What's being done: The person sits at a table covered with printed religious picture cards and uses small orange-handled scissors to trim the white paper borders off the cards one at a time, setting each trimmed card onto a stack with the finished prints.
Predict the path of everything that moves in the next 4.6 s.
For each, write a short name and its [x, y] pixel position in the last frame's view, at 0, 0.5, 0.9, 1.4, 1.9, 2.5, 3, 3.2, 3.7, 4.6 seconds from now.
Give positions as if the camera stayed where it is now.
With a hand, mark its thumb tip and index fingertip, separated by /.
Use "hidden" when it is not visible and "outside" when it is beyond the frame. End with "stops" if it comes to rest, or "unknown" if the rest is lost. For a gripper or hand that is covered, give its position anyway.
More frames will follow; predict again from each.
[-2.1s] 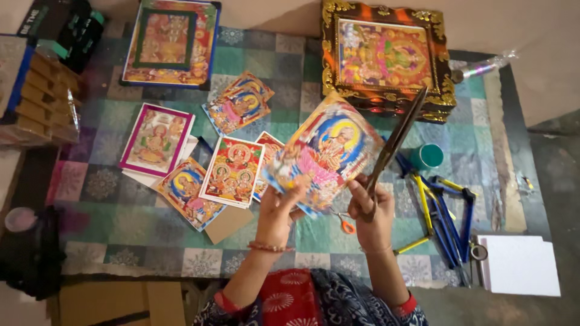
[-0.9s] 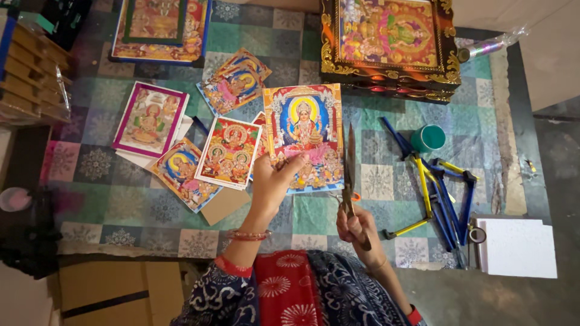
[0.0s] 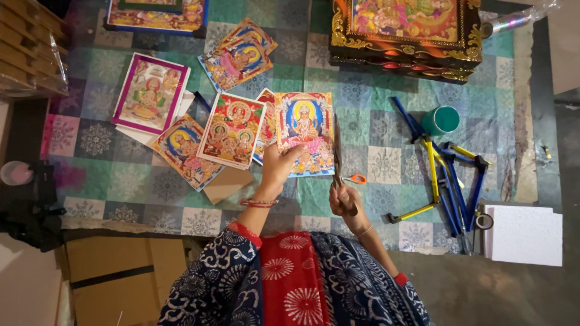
blue and orange goddess picture card: [305, 134] [306, 136] [306, 136] [307, 136] [308, 135] [308, 134] [314, 137] [315, 137] [287, 119] [261, 54]
large metal scissors: [338, 169] [339, 169] [339, 168] [340, 169] [340, 169] [340, 167] [347, 166] [349, 164] [355, 168] [332, 173]
left hand: [304, 147]/[303, 142] [304, 148]/[302, 143] [305, 148]/[303, 145] [307, 149]/[303, 142] [309, 148]/[307, 146] [310, 147]/[308, 142] [312, 151]/[311, 150] [312, 152]/[312, 147] [282, 135]/[282, 124] [245, 149]/[212, 124]
right hand: [343, 189]/[338, 199] [343, 188]/[336, 199] [343, 189]/[337, 201] [340, 187]/[337, 200] [340, 187]/[338, 202] [340, 185]/[338, 201] [351, 185]/[341, 197] [354, 184]/[344, 196] [359, 186]/[349, 198] [334, 194]/[334, 206]

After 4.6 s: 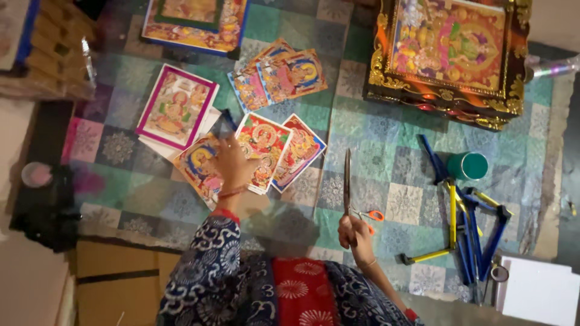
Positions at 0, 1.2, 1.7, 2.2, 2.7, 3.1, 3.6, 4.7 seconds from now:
large metal scissors: [347, 199] [366, 173] [373, 166] [379, 141] [381, 162] stops
small orange-handled scissors: [367, 216] [367, 216] [367, 216] [367, 216] [367, 216] [363, 228] [355, 231] [357, 236]
red three-deity picture card: [260, 150] [313, 166] [321, 169] [282, 151] [291, 149] [310, 159] [308, 159] [318, 140]
small stack of pale deity cards: hidden hidden hidden [335, 172] [362, 188] stops
left hand: [261, 161]/[231, 133] [280, 153]/[281, 142] [289, 146]/[302, 137] [265, 148]/[269, 144] [277, 158]/[278, 152] [301, 175]/[296, 164] [303, 171]/[303, 164] [326, 154]/[324, 149]
right hand: [345, 218]/[343, 230] [352, 175]/[349, 175] [351, 173]/[355, 174] [357, 162]/[364, 165] [382, 180]/[390, 167] [366, 224]/[370, 215] [353, 217]/[361, 212] [349, 214]/[342, 212]

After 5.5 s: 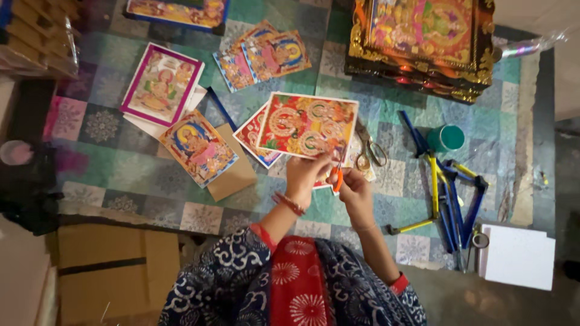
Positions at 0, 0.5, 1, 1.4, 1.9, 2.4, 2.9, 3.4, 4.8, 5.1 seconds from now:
small orange-handled scissors: [338, 173] [324, 184] [324, 187] stops
red three-deity picture card: [307, 127] [288, 138] [288, 144] [286, 144] [289, 146] [290, 146] [292, 146] stops
left hand: [329, 153]/[325, 151] [312, 157]/[307, 156] [313, 161]/[307, 160] [312, 161]/[305, 158] [315, 166]/[306, 160] [315, 166]/[306, 160] [317, 166]/[308, 160] stops
right hand: [336, 177]/[333, 177] [326, 189]/[320, 191] [325, 188]/[318, 194] [325, 192]/[318, 200] [324, 189]/[319, 195] stops

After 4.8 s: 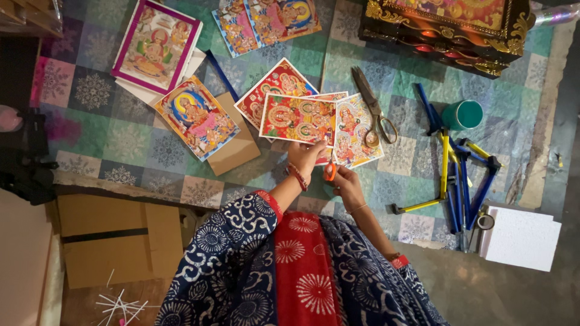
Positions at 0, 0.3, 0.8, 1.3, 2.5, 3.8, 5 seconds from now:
small orange-handled scissors: [332, 165] [332, 164] [333, 164] [334, 162] [336, 161] [339, 155] [340, 153]
red three-deity picture card: [298, 120] [299, 121] [299, 122] [302, 124] [304, 125] [308, 125] [311, 125]
right hand: [330, 167]/[326, 173] [330, 166]/[325, 169] [330, 166]/[325, 169] [333, 162]/[325, 168] [334, 162]/[327, 169] [339, 157]/[332, 163] [340, 153]/[332, 162]

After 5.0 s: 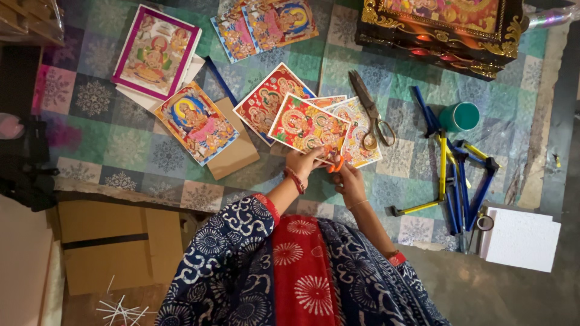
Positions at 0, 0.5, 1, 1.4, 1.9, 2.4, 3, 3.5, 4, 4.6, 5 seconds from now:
small orange-handled scissors: [339, 156] [340, 155] [342, 154] [343, 153] [344, 152] [345, 150] [347, 148] [350, 145] [360, 147] [348, 150] [349, 149]
right hand: [339, 156]/[331, 165] [340, 155]/[332, 165] [342, 153]/[334, 165] [344, 152]/[336, 163] [344, 151]/[338, 161] [345, 148]/[338, 155] [348, 144]/[341, 155] [350, 143]/[345, 155] [363, 142]/[356, 152] [350, 150]/[341, 157] [351, 148]/[341, 153]

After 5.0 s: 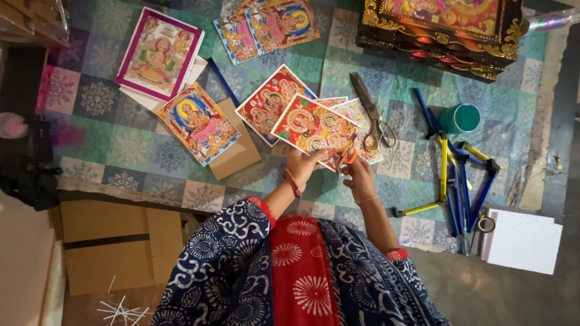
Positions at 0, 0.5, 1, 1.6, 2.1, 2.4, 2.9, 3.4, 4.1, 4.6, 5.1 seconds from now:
small orange-handled scissors: [350, 150] [349, 151] [351, 153] [354, 150] [335, 164] stops
red three-deity picture card: [314, 131] [314, 130] [314, 130] [330, 124] [300, 122] [298, 123] [300, 122] stops
left hand: [324, 152]/[321, 144] [324, 151]/[320, 145] [323, 151]/[320, 144] [324, 157]/[330, 157] [321, 146]/[323, 145] [319, 143]/[320, 142] [320, 142]/[318, 144] [323, 141]/[323, 142] stops
right hand: [352, 150]/[342, 155] [350, 148]/[340, 155] [355, 148]/[345, 152] [353, 147]/[350, 144] [336, 159]/[330, 158] [332, 162]/[324, 163] [337, 159]/[330, 171] [334, 160]/[328, 172] stops

